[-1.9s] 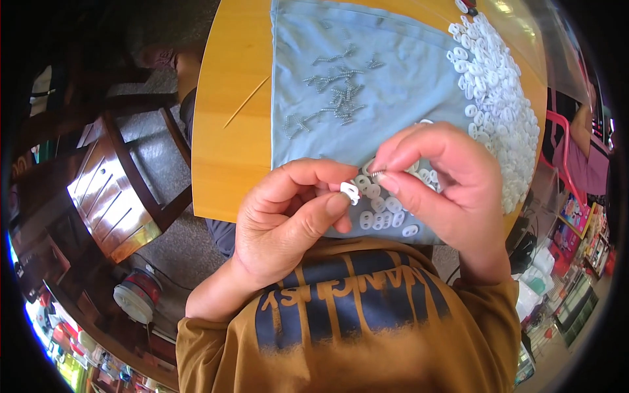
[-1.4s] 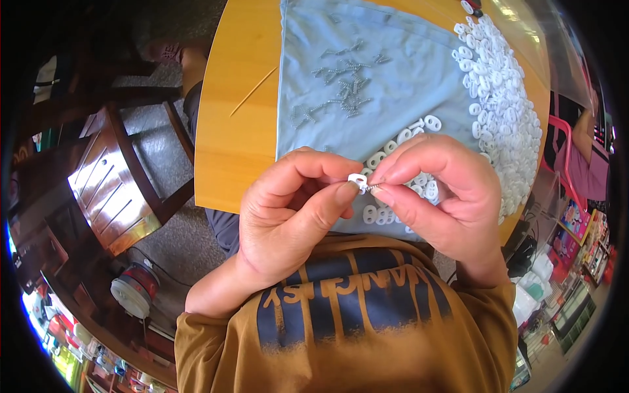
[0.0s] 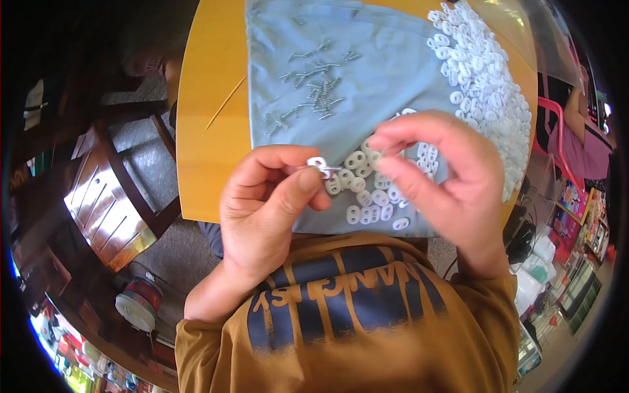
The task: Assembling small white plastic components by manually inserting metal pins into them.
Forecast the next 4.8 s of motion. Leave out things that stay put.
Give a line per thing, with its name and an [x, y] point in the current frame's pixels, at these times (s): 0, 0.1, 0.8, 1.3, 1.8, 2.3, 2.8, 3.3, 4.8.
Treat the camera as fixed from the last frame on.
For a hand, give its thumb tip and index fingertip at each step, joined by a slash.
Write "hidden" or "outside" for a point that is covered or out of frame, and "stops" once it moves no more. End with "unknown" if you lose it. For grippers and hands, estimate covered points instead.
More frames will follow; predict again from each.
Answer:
white plastic cord-lock plunger: [317, 166] [313, 164] [339, 170] [344, 169] [365, 172] [355, 167] [347, 163] [343, 163] [369, 191]
small metal spring pin: [332, 170] [328, 167] [351, 172] [357, 172] [381, 174] [372, 167] [363, 160] hidden hidden
white oval cord-lock housing: hidden hidden hidden [405, 120] [406, 163] [386, 156] [380, 149] [373, 159] [376, 176]
left hand: [309, 176]/[310, 155] [305, 173]/[307, 153] [325, 167]/[329, 157] [327, 164]/[333, 154] [350, 171]/[355, 153] [336, 160]/[343, 148] [328, 159]/[335, 145] [330, 168]/[333, 151] [353, 215]/[352, 147]
right hand: [391, 161]/[390, 132] [410, 147]/[410, 121] [409, 137]/[404, 123] [414, 131]/[406, 112] [423, 168]/[392, 131] [403, 169]/[391, 139] [400, 173]/[389, 144] [380, 178]/[383, 143] [373, 210]/[372, 145]

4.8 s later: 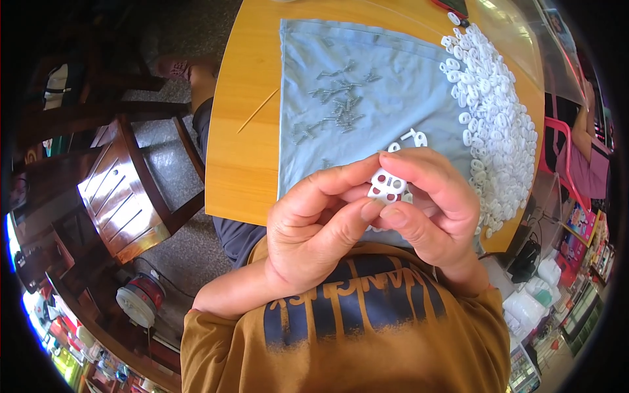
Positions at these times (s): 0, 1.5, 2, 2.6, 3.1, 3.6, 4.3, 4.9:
white plastic cord-lock plunger: [382, 195] [374, 209] [376, 183] hidden hidden hidden hidden hidden
white oval cord-lock housing: [389, 182] [378, 207] [380, 180] hidden hidden hidden hidden hidden
left hand: [368, 216]/[369, 157] [363, 225]/[360, 194] [358, 195]/[363, 157] outside [404, 155]/[424, 147] [407, 167]/[432, 159] [423, 198]/[429, 188] [395, 186]/[405, 172]
right hand: [385, 212]/[387, 155] [381, 216]/[373, 185] [386, 203]/[388, 155] [368, 288]/[362, 275] [366, 303]/[375, 294] [369, 300]/[380, 290] [378, 300]/[387, 291] [424, 198]/[419, 184]

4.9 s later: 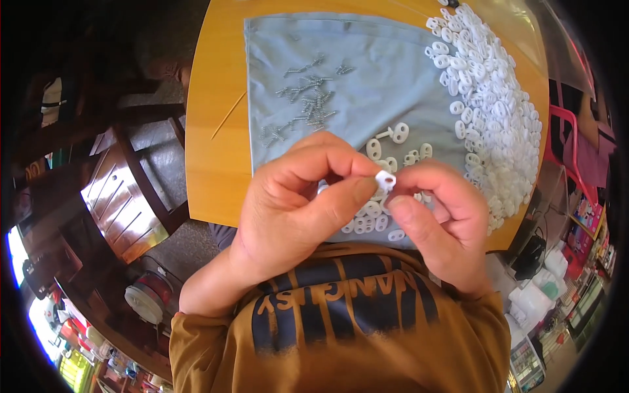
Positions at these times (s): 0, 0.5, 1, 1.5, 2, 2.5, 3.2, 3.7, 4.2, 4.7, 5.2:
white plastic cord-lock plunger: [385, 181] [348, 189] [321, 194] [318, 199] [295, 185] [306, 192] [311, 190] [322, 195] [304, 172] [301, 171] [303, 177]
small metal spring pin: hidden hidden hidden hidden [323, 175] [320, 191] [323, 190] [325, 196] [319, 173] [312, 170] [314, 175]
left hand: [364, 191]/[374, 175] [329, 202]/[334, 192] [315, 205]/[316, 188] [313, 204]/[313, 194] [283, 186]/[293, 170] [297, 198]/[305, 175] [302, 198]/[310, 179] [306, 202]/[314, 184] [296, 183]/[302, 159] [290, 176]/[296, 153] [292, 181]/[298, 157]
right hand: [398, 204]/[392, 187] [355, 202]/[356, 197] [349, 186]/[351, 177] [346, 118]/[353, 114] [335, 172]/[336, 163] [338, 196]/[338, 180] [340, 193]/[337, 182] [339, 196]/[337, 190] [337, 183]/[328, 165] [444, 185]/[448, 178] [433, 199]/[440, 192]

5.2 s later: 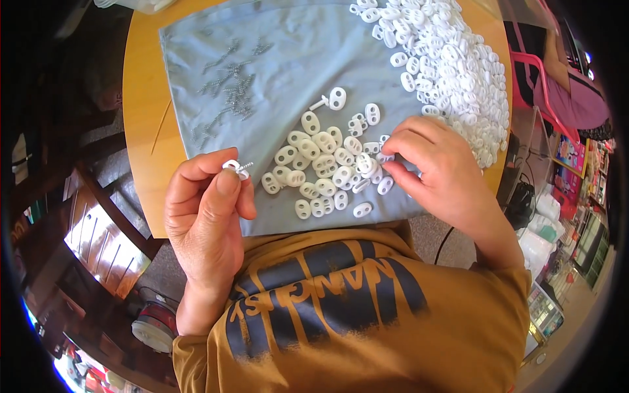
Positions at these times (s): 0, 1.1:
white plastic cord-lock plunger: [236, 170] [282, 177]
small metal spring pin: [248, 165] [299, 173]
white oval cord-lock housing: [385, 158] [303, 169]
left hand: [224, 176]/[229, 151] [274, 187]/[276, 160]
right hand: [395, 164]/[400, 154] [335, 181]/[304, 141]

